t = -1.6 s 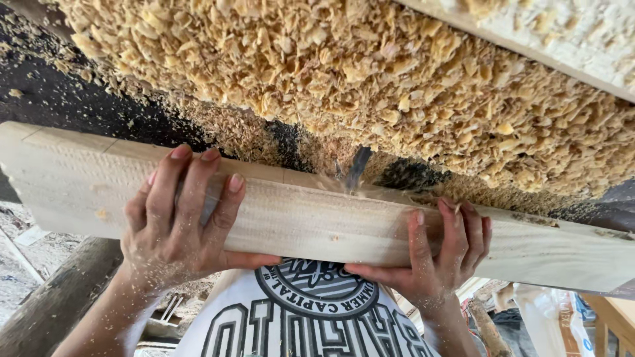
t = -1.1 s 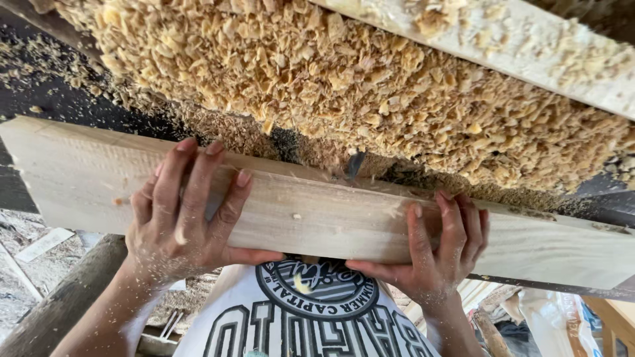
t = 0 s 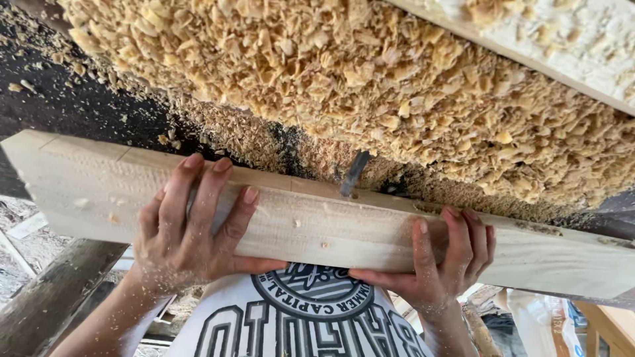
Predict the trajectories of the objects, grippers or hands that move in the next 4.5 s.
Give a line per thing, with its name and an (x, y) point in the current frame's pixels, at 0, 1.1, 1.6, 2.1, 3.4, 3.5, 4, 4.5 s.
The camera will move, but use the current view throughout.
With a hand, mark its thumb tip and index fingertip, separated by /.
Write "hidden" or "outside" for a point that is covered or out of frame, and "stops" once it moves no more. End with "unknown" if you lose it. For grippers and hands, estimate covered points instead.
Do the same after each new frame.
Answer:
long pale wooden plank: (332, 226) (339, 212) (338, 232) (337, 226) (343, 234) (345, 232) (337, 224) (352, 212)
left hand: (280, 263)/(250, 182) (304, 259)/(254, 180) (285, 266)/(267, 189) (254, 204)/(274, 177) (298, 266)/(282, 196) (300, 265)/(284, 195) (265, 208)/(284, 175) (322, 257)/(283, 182)
right hand: (350, 273)/(417, 217) (384, 256)/(435, 190) (358, 274)/(421, 222) (354, 271)/(424, 222) (369, 275)/(432, 223) (368, 274)/(431, 220) (362, 272)/(432, 220) (404, 256)/(456, 191)

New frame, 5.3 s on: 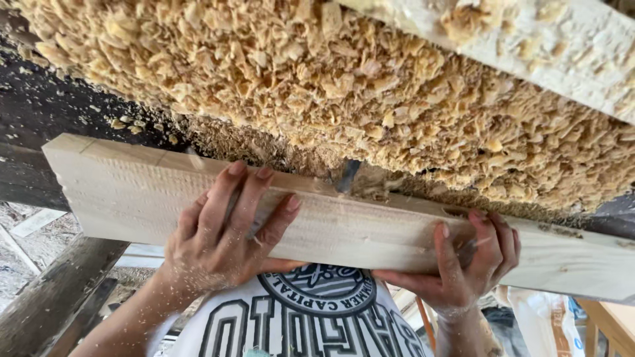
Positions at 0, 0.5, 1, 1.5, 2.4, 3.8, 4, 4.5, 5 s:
long pale wooden plank: (347, 230) (348, 222) (363, 233) (357, 233) (349, 225) (345, 224) (334, 216) (305, 220) (298, 212)
left hand: (305, 264)/(292, 195) (306, 258)/(293, 183) (313, 273)/(291, 198) (295, 268)/(269, 195) (288, 259)/(273, 179) (273, 246)/(276, 170) (266, 247)/(268, 163) (233, 253)/(224, 165) (219, 237)/(214, 146)
right hand: (371, 271)/(438, 221) (381, 267)/(446, 218) (394, 266)/(450, 215) (368, 267)/(426, 217) (360, 267)/(426, 217) (351, 267)/(420, 217) (344, 265)/(410, 219) (319, 263)/(381, 217) (317, 258)/(377, 211)

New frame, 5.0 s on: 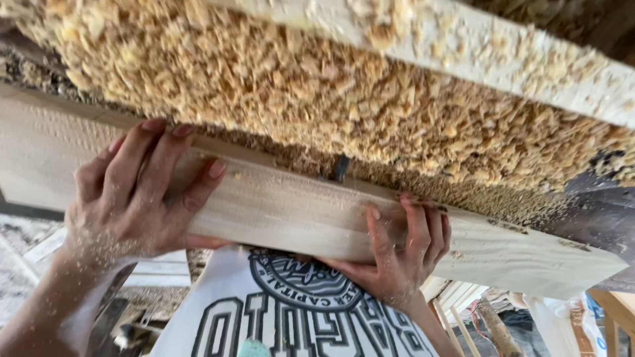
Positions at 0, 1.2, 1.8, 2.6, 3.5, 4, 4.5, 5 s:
long pale wooden plank: (296, 213) (337, 220) (349, 234) (379, 237) (390, 233) (394, 224) (384, 244) (387, 232)
left hand: (222, 241)/(214, 155) (259, 223)/(256, 171) (244, 270)/(205, 190) (281, 265)/(245, 202) (282, 265)/(251, 194) (278, 255)/(255, 173) (267, 262)/(213, 198) (228, 199)/(191, 169)
right hand: (317, 258)/(370, 207) (354, 259)/(400, 210) (346, 277)/(389, 221) (364, 274)/(421, 221) (364, 269)/(423, 215) (366, 263)/(426, 207) (360, 275)/(417, 216) (351, 266)/(407, 211)

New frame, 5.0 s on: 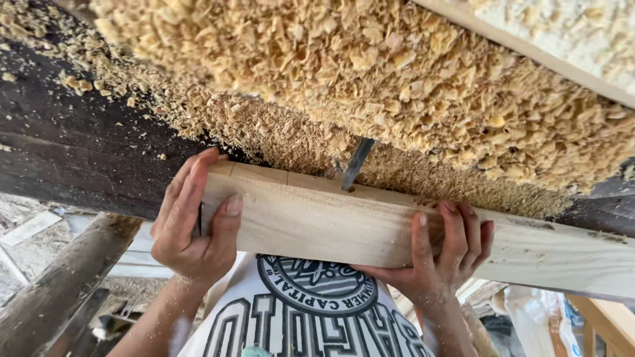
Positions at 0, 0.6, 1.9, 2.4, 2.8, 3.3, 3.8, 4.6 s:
long pale wooden plank: (397, 231) (395, 229) (397, 220) (402, 232) (402, 228) (408, 217) (408, 231) (408, 218)
left hand: (235, 188)/(199, 153) (238, 199)/(206, 168) (239, 177)/(210, 139) (246, 199)/(216, 167) (253, 191)/(216, 156) (256, 184)/(221, 150) (260, 202)/(230, 171) (266, 183)/(236, 150)
right hand: (353, 265)/(415, 211) (358, 268)/(417, 213) (355, 260)/(424, 203) (361, 267)/(424, 213) (360, 266)/(423, 211) (369, 256)/(436, 200) (372, 266)/(432, 213) (373, 261)/(438, 203)

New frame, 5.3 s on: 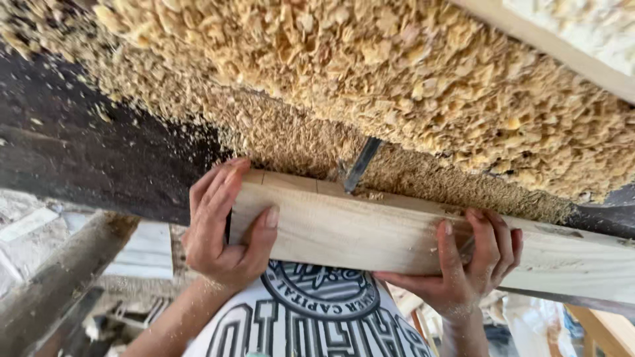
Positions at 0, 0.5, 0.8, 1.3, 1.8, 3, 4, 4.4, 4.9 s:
long pale wooden plank: (413, 239) (417, 229) (413, 237) (415, 230) (417, 229) (421, 239) (425, 234) (427, 229) (424, 242)
left hand: (267, 208)/(236, 174) (266, 197)/(234, 161) (270, 207)/(237, 176) (276, 200)/(243, 165) (277, 187)/(245, 150) (285, 194)/(254, 160) (289, 204)/(257, 169) (293, 190)/(262, 153) (295, 208)/(262, 175)
right hand: (375, 274)/(440, 220) (376, 267)/(442, 209) (379, 274)/(444, 222) (379, 273)/(446, 218) (380, 266)/(449, 210) (377, 274)/(446, 224) (387, 271)/(454, 221) (390, 269)/(458, 213) (389, 274)/(451, 224)

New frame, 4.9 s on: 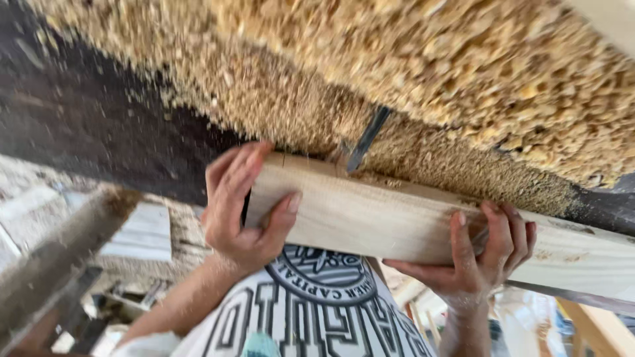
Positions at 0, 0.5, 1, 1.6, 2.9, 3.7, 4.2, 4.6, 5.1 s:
long pale wooden plank: (423, 228) (424, 227) (425, 224) (427, 223) (431, 223) (423, 218) (416, 207) (420, 210) (425, 228)
left hand: (291, 188)/(256, 149) (296, 187)/(260, 149) (296, 186)/(260, 146) (291, 186)/(254, 145) (310, 185)/(273, 147) (326, 250)/(315, 147) (318, 233)/(318, 137) (319, 234)/(316, 146) (329, 246)/(313, 149)
right hand: (385, 260)/(452, 212) (386, 262)/(452, 213) (386, 261)/(453, 212) (390, 262)/(461, 209) (397, 258)/(466, 209) (374, 239)/(436, 189) (370, 240)/(430, 191) (366, 243)/(427, 191) (353, 247)/(413, 195)

